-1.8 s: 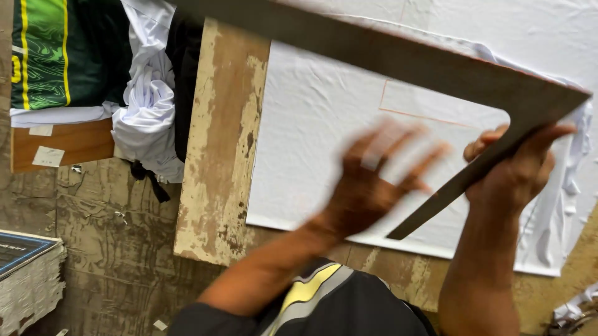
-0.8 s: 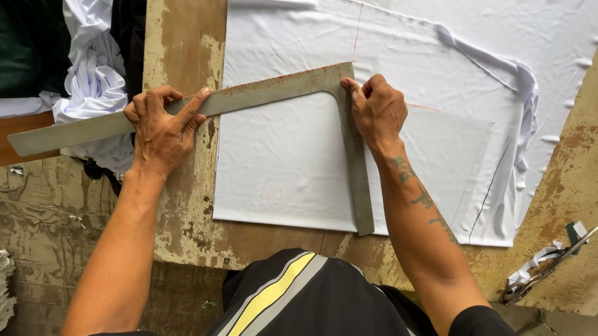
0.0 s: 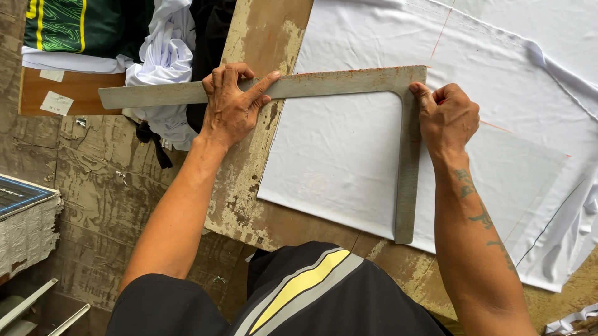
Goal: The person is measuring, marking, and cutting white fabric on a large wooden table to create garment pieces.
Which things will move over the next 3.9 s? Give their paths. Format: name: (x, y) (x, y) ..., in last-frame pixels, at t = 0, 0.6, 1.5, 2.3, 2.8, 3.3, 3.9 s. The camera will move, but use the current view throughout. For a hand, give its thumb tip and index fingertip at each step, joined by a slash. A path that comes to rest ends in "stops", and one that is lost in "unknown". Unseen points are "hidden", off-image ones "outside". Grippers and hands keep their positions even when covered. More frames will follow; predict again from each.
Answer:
metal L-square ruler: (360, 81) (361, 80) (360, 80) (360, 81) (355, 78) (382, 75) (366, 77)
red-orange tailor's chalk: hidden hidden hidden hidden (490, 59) (297, 63) outside
left hand: (270, 95)/(277, 73) (268, 89)/(280, 71) (272, 92)/(278, 71) (282, 99)/(286, 65) (363, 119)/(351, 79) (362, 123)/(344, 86) (362, 127)/(353, 82)
right hand: (416, 81)/(431, 107) (415, 83)/(432, 107) (412, 82)/(430, 106) (413, 83)/(430, 107) (483, 67)/(491, 49) (309, 66)/(300, 62) outside

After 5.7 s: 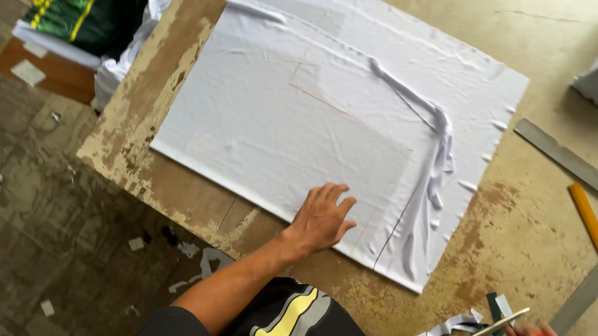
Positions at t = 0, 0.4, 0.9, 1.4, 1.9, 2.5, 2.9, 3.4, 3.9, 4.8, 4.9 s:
red-orange tailor's chalk: hidden (356, 105) (312, 96) (307, 94) (303, 57) (445, 187) (495, 261) stops
large metal scissors: (495, 326) (495, 326) (495, 326) (495, 326) (495, 326) (495, 326) (495, 326) outside outside (334, 304) (337, 305)
narrow white fabric scrap: (453, 324) (453, 324) (453, 324) (453, 324) (453, 324) (453, 324) (453, 324) (440, 332) outside hidden hidden
green and white fabric strip: (497, 308) (497, 308) (497, 308) (497, 308) (497, 308) (497, 308) (497, 308) (496, 317) (483, 330) stops
left hand: (354, 224)/(353, 202) (344, 160)/(342, 129) (337, 142)/(342, 111) (336, 130)/(340, 110) (337, 132)/(338, 110) (347, 181)/(349, 146) (336, 268)/(349, 242) (328, 266)/(347, 248) (312, 263)/(317, 257) outside/(382, 318) outside/(390, 317)

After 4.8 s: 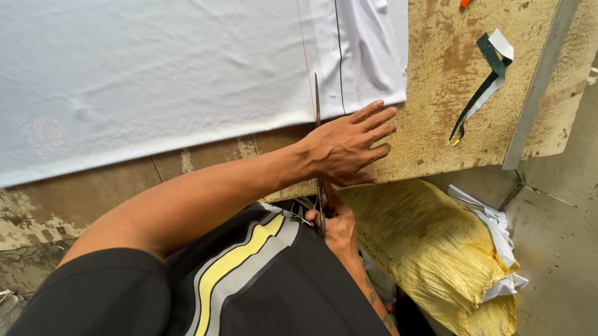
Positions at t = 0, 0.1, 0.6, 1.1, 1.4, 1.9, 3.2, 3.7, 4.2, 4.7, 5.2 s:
large metal scissors: (320, 182) (320, 183) (319, 96) (323, 133) (320, 61) (318, 113) (309, 5) outside outside (397, 103) (482, 95)
folded white fabric with chalk lines: (196, 65) (196, 65) (196, 65) (196, 65) (196, 65) (196, 65) (196, 65) (196, 65) (196, 65) (136, 43) (161, 136)
left hand: (376, 181)/(382, 151) (373, 187)/(390, 144) (341, 140)/(365, 127) (295, 113)/(299, 101) (355, 121)/(362, 92) (384, 121)/(400, 73) (379, 15)/outside outside outside (186, 124)/(133, 93) (221, 161)/(185, 146)
right hand: (303, 213)/(323, 185) (301, 214)/(324, 184) (307, 188)/(318, 178) (304, 174)/(329, 140) (313, 144)/(325, 136) (296, 132)/(318, 138) (286, 16)/(317, 27) outside outside (425, 143)/(413, 104) (534, 122)/(479, 89)

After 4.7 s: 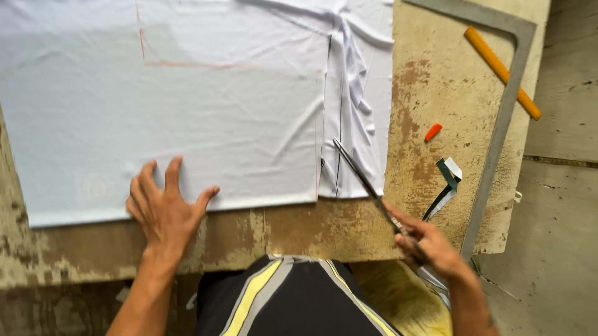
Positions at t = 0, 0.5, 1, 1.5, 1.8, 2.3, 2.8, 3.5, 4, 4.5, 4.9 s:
large metal scissors: (378, 201) (438, 204) (408, 159) (394, 157) (368, 155) (360, 154) (323, 147) (271, 146) (254, 158) (237, 176) (214, 186)
folded white fabric with chalk lines: (178, 117) (180, 191) (176, 200) (178, 199) (174, 202) (172, 204) (152, 195) stops
left hand: (214, 192)/(181, 164) (234, 225)/(209, 209) (303, 167)/(299, 172) (300, 168)/(300, 172) (299, 207)/(298, 199) (301, 211)/(296, 200) (296, 211)/(291, 200) (285, 230)/(274, 207) (52, 176)/(43, 167) outside (20, 186)/(5, 159)
right hand: (398, 235)/(390, 202) (472, 231)/(436, 198) (447, 178)/(407, 156) (427, 170)/(387, 155) (407, 177)/(369, 151) (396, 179)/(364, 152) (358, 176)/(330, 143) (305, 180)/(282, 142) (283, 201)/(263, 153) (252, 224)/(241, 173) (217, 238)/(218, 186)

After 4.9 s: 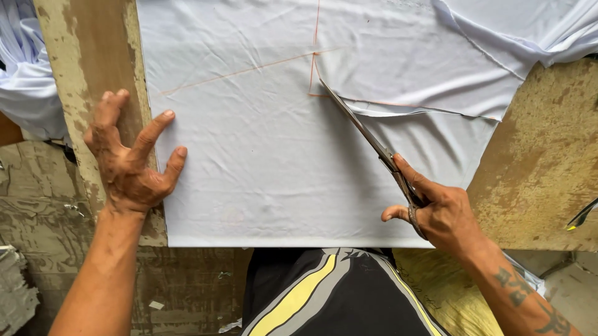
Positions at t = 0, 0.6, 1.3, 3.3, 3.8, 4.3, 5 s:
large metal scissors: (385, 157) (353, 163) (351, 157) (328, 24) (294, 28) (241, 58) (478, 153)
white fabric offcut with green trim: (542, 42) (542, 42) (542, 42) (542, 42) (542, 42) (542, 42) (441, 26)
right hand: (384, 217)/(398, 159) (336, 226)/(363, 170) (353, 212)/(369, 152) (391, 50)/(327, 8) (346, 50)/(290, 19) (294, 98)/(235, 45) unknown

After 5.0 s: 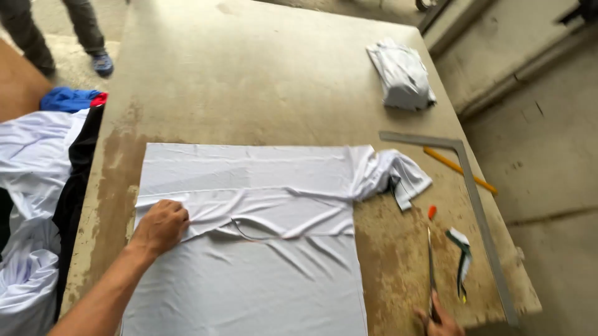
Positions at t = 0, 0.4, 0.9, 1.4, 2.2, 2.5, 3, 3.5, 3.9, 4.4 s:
large metal scissors: (352, 271) (426, 283) stops
white fabric offcut with green trim: (313, 207) (330, 210) (463, 218) (412, 181) (412, 181) (412, 181) (412, 181) (412, 181) (412, 181) (431, 185)
left hand: (187, 223)/(182, 224) (247, 213)/(241, 208) (257, 263)/(252, 249) (204, 202)/(200, 181) (217, 220)/(216, 209) (221, 219)/(217, 206) (198, 247)/(199, 233) outside (303, 318)/(301, 303) (357, 285)/(353, 268)

